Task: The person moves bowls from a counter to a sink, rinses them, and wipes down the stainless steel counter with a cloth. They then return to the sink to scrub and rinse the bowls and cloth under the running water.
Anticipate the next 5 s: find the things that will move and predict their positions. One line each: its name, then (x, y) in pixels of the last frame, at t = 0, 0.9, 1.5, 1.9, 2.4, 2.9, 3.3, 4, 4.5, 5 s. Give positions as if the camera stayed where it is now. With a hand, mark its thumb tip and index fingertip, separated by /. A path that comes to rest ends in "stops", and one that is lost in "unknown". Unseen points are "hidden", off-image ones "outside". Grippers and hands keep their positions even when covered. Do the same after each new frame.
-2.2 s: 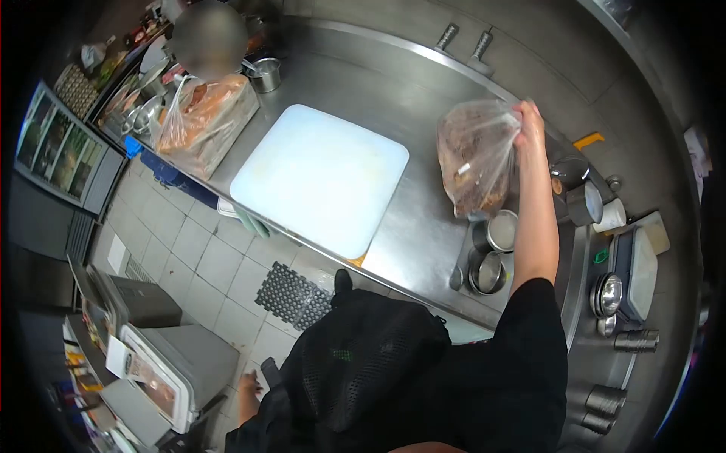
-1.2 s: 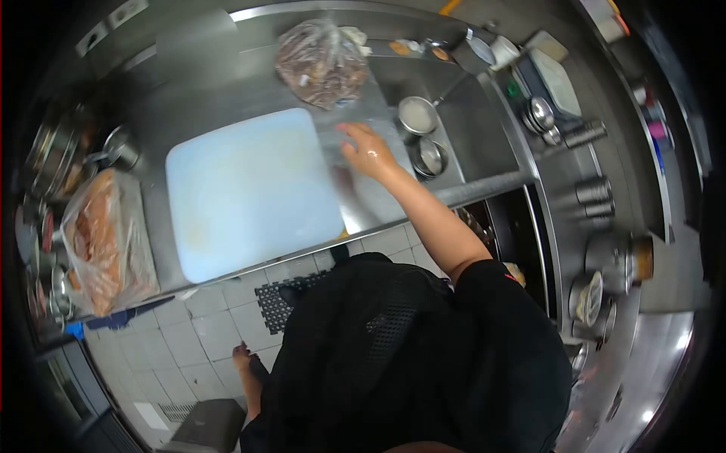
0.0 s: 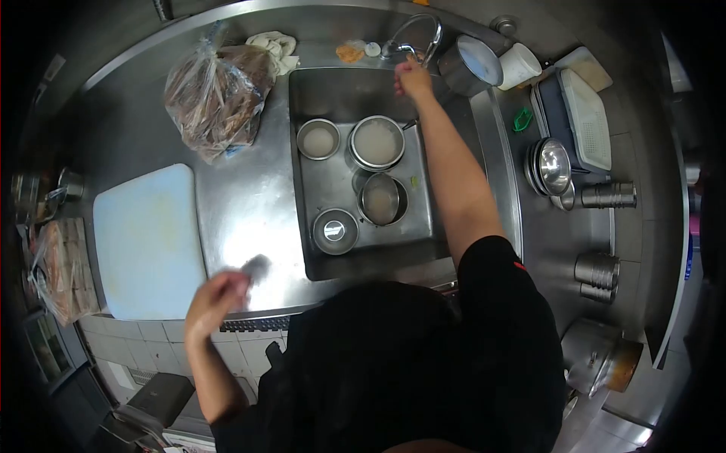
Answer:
blue sponge: (478, 61) (478, 61) (463, 57) (478, 49) (403, 133) (397, 123) (384, 130) (381, 147) (371, 131) (362, 146)
steel bowl: (378, 142) (378, 142) (379, 139) (379, 141) (388, 133) (390, 132) (380, 151) (386, 156) (394, 145) (392, 147)
left hand: (245, 284)/(248, 281) (410, 79)/(404, 92) (393, 160)/(391, 160) (395, 164)/(392, 164) (386, 113)/(384, 123) (384, 112)/(379, 127) (358, 130)/(345, 143) (369, 163)/(362, 148) stops
right hand: (397, 72)/(401, 68) (415, 60)/(411, 62) (460, 61)/(468, 48) (472, 57)/(483, 44) (409, 135)/(411, 116) (393, 121)/(393, 121) (376, 140)/(380, 133) (385, 155)/(379, 146) (376, 138)/(375, 129) (373, 143)/(370, 135)

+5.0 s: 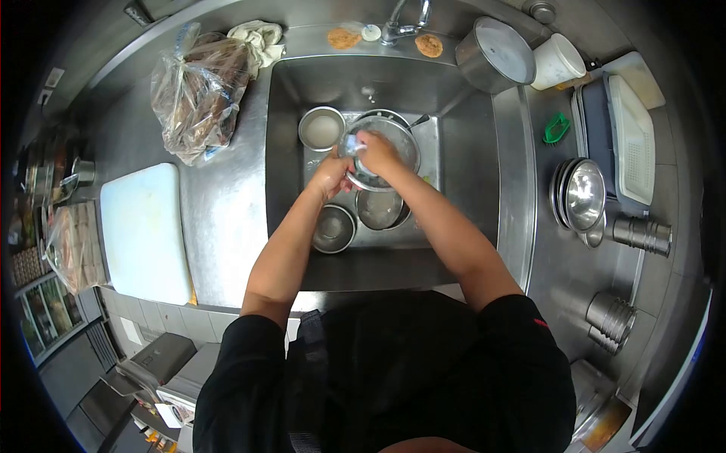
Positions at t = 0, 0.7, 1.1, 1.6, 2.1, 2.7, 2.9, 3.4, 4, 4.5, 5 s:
blue sponge: (354, 145) (369, 144) (349, 136) (395, 156) (354, 160) (396, 184) (419, 184) (432, 176) (387, 135) (398, 134) (369, 155)
steel bowl: (380, 153) (368, 153) (373, 175) (365, 128) (367, 134) (322, 179) (324, 173) stops
steel bowl: hidden hidden hidden hidden hidden (378, 139) (378, 139) (379, 140) (378, 136) (380, 140) (371, 173)
left hand: (355, 166)/(353, 147) (343, 161)/(342, 140) (338, 161)/(341, 150) (352, 148)/(345, 136) (347, 131)/(345, 132) (316, 168)/(314, 163) (355, 159)/(346, 151) (394, 173)/(387, 168) (372, 118)/(373, 143) (375, 131)/(369, 143) (357, 146)/(356, 168)
right hand: (364, 144)/(363, 133) (371, 153)/(367, 144) (364, 138)/(356, 126) (389, 149)/(398, 146) (365, 161)/(360, 146) (402, 186)/(394, 178) (424, 190)/(417, 178) (436, 182)/(431, 168) (395, 138)/(394, 124) (390, 131)/(378, 133) (358, 165)/(368, 157)

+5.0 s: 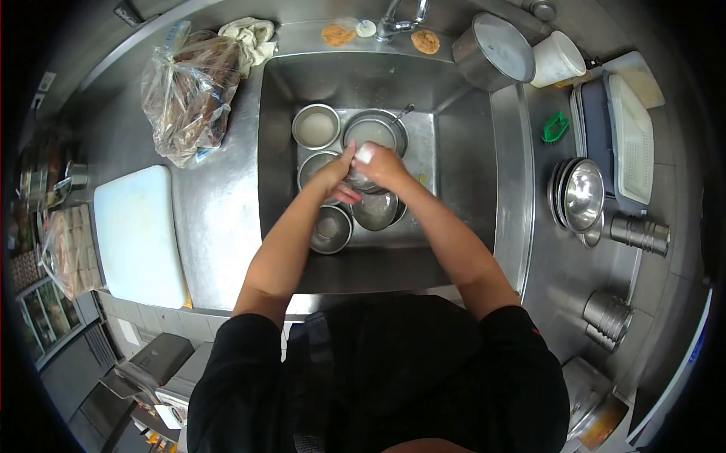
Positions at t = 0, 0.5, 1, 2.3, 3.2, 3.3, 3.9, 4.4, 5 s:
blue sponge: (364, 154) (351, 177) (367, 151) (420, 194) (409, 156) (390, 145) (399, 146) (358, 174) (359, 156)
steel bowl: (366, 172) (370, 161) (371, 169) (318, 170) stops
steel bowl: (371, 136) hidden hidden (369, 140) (391, 146) (392, 148) (379, 167) (372, 165) (373, 170)
left hand: (352, 145)/(351, 167) (346, 168)/(346, 162) (341, 170)/(345, 165) (382, 161)/(372, 160) (379, 128)/(379, 143) (373, 124)/(377, 144) (374, 148)/(367, 164) (355, 154)/(358, 164) (347, 180)/(348, 165)
right hand: (353, 164)/(363, 156) (362, 178)/(356, 166) (371, 162)/(366, 160) (424, 196)/(425, 187) (413, 164)/(414, 144) (396, 147)/(397, 129) (396, 132)/(389, 137) (355, 185)/(355, 170) (365, 177)/(357, 160)

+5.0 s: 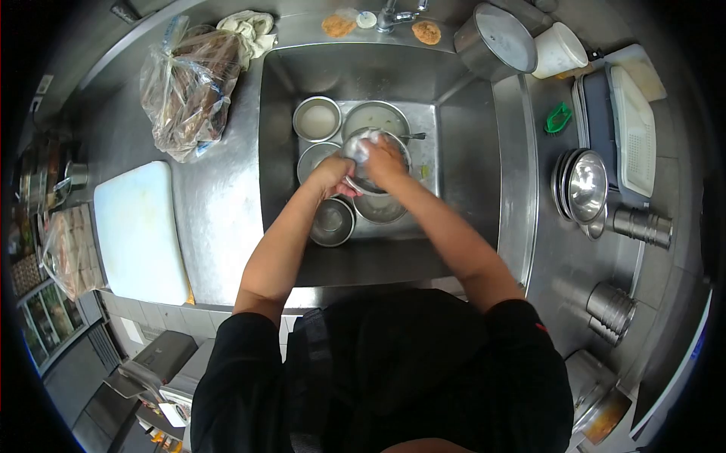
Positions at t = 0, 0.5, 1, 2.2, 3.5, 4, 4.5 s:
blue sponge: (362, 147) (368, 158) (446, 123) (383, 142) (491, 85) (496, 33) (388, 110)
steel bowl: (375, 161) (343, 176) (325, 163) stops
steel bowl: (379, 205) (379, 205) (379, 205) (379, 205) (387, 195) (374, 169) (380, 131)
metal spoon: (414, 136) (414, 136) (414, 136) (380, 158) (326, 202) stops
left hand: (350, 171)/(350, 157) (326, 173)/(325, 172) (377, 133)/(370, 134) (384, 146)/(380, 173) (391, 220)/(387, 216) (368, 148)/(369, 161) (359, 88)/(377, 108)
right hand: (368, 168)/(360, 151) (374, 161)/(368, 145) (446, 132)/(446, 113) (379, 122)/(374, 131) (497, 76)/(493, 72) (487, 41)/(490, 30) (389, 113)/(388, 95)

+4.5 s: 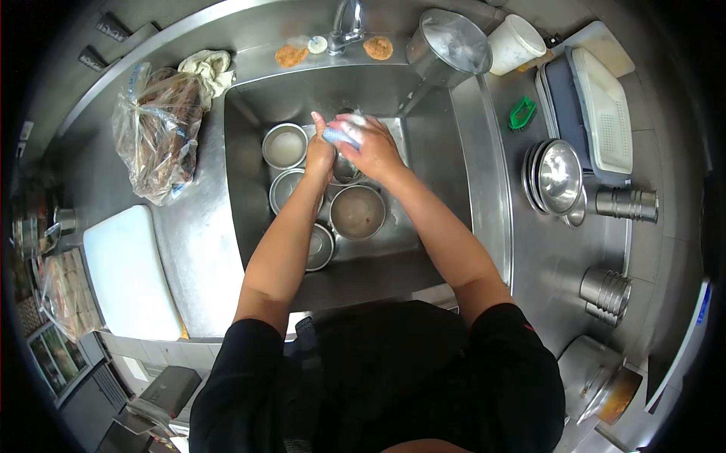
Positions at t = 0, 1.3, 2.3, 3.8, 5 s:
blue sponge: (343, 135) (368, 108) (350, 173) (416, 208) (400, 211)
steel bowl: (345, 153) (333, 151) (341, 181) (293, 202) (293, 202)
left hand: (314, 116)/(337, 132) (288, 121)/(314, 122) (318, 189)/(316, 174) (361, 240)/(359, 233) (366, 206)/(356, 215)
right hand: (343, 138)/(341, 120) (362, 108)/(360, 107) (344, 185)/(339, 174) (417, 205)/(418, 197) (401, 205)/(400, 199)

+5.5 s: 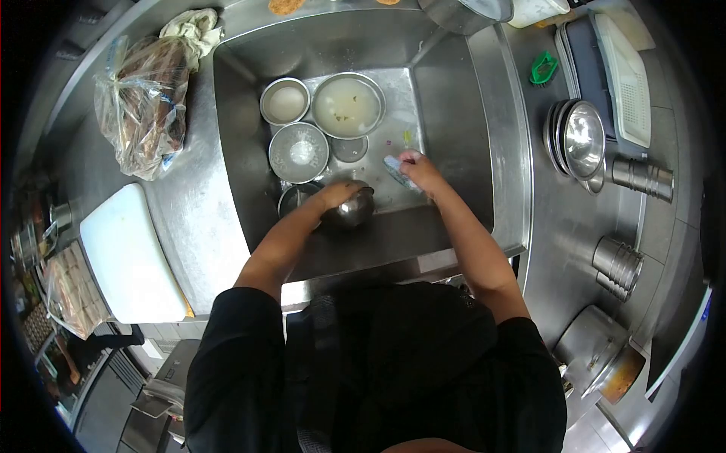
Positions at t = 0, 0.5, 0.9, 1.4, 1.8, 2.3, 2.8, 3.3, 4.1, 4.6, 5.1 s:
blue sponge: (398, 169) (414, 157) (376, 135) (379, 105) (382, 80) (388, 76) (330, 132) (336, 151) (326, 143) stops
steel bowl: (348, 202) (362, 194) (364, 162) (384, 125) (373, 128) (341, 115) (352, 126) (355, 131) (343, 126) (338, 122) (337, 122)
left hand: (359, 189)/(356, 189) (349, 200)/(348, 197) (343, 128)/(348, 155) (363, 128)/(355, 150) (353, 98)/(360, 113) (288, 85)/(318, 86) (328, 116)/(338, 131) (326, 145)/(317, 123) (318, 140)/(318, 118) (311, 134)/(307, 102) (306, 134)/(307, 103)
right hand: (399, 167)/(398, 161) (414, 151)/(413, 142) (375, 137)/(371, 121) (374, 101)/(354, 104) (375, 74)/(374, 71) (382, 73)/(379, 70) (327, 146)/(329, 129) (347, 151)/(337, 143) (331, 140)/(326, 133) (335, 147)/(329, 136) (329, 146)/(324, 127)

